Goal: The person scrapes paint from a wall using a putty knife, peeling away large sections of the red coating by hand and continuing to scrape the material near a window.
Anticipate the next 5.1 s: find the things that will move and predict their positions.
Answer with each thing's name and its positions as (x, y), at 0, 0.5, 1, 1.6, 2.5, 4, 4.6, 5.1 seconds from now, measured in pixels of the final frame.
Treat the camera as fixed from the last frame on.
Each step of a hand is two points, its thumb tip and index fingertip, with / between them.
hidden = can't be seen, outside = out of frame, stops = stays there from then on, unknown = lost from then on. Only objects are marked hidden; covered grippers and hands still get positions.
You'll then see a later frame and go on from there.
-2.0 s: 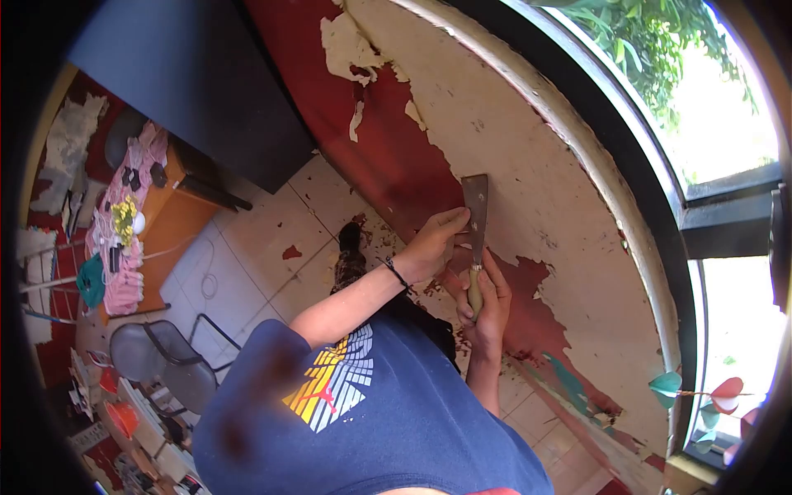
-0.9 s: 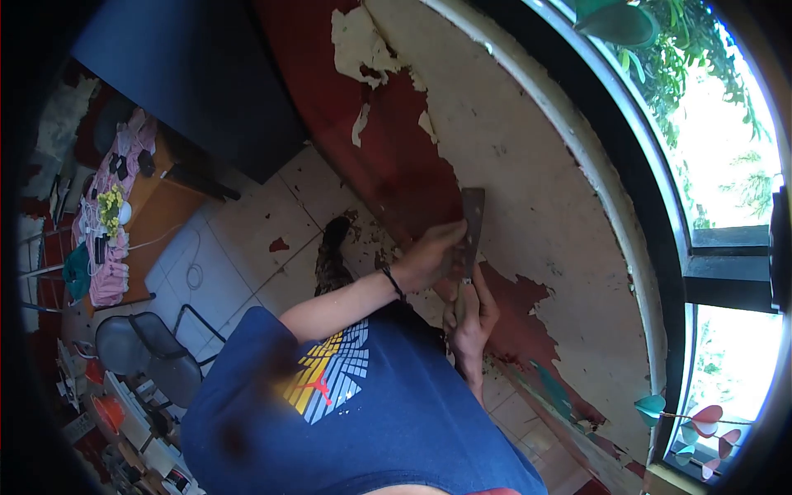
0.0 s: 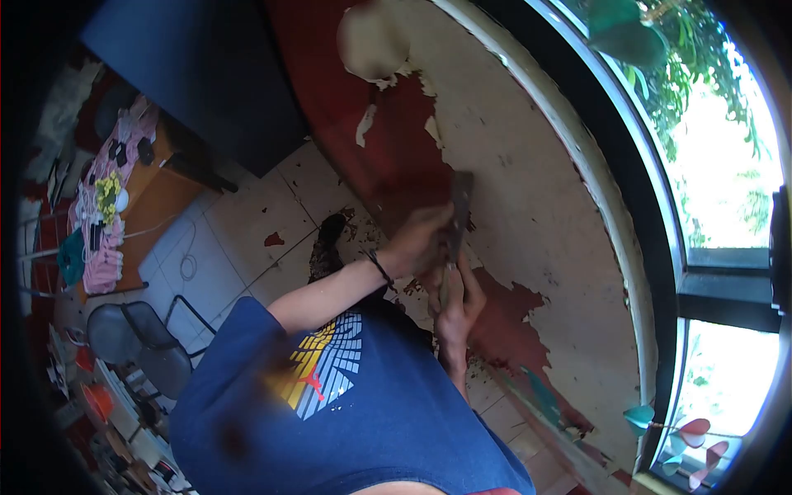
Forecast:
metal putty knife: (455, 238) (467, 251) (465, 243) (467, 251) (461, 240) (450, 214) (453, 225) (467, 266)
left hand: (443, 199)/(457, 215) (458, 218)/(470, 228) (459, 217)/(470, 231) (460, 217)/(468, 225) (455, 208)/(468, 215) (436, 176)/(454, 186) (443, 191)/(458, 193) (412, 153)/(419, 154)
right hand: (453, 271)/(455, 246) (464, 283)/(466, 259) (463, 279)/(465, 256) (463, 284)/(465, 260) (463, 275)/(462, 253) (450, 252)/(457, 230) (453, 268)/(460, 247) (468, 303)/(472, 282)

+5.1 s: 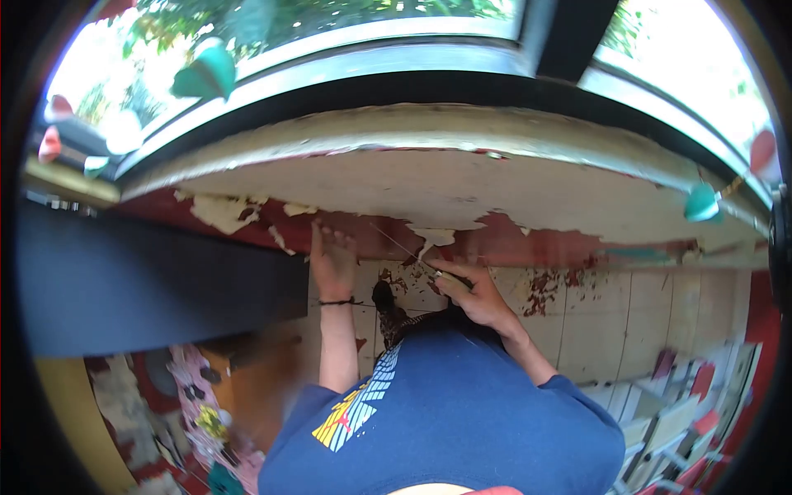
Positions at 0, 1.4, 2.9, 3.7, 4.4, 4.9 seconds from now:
metal putty knife: (415, 256) (451, 259) (448, 260) (455, 257) (453, 255) (448, 256)
left hand: (313, 229)/(319, 223) (430, 244)/(444, 244) (424, 241)/(439, 239) (424, 241)/(441, 241) (428, 242)/(444, 242) (421, 242)/(436, 241)
right hand: (443, 280)/(435, 260) (468, 283)/(459, 271) (464, 279)/(458, 267) stops

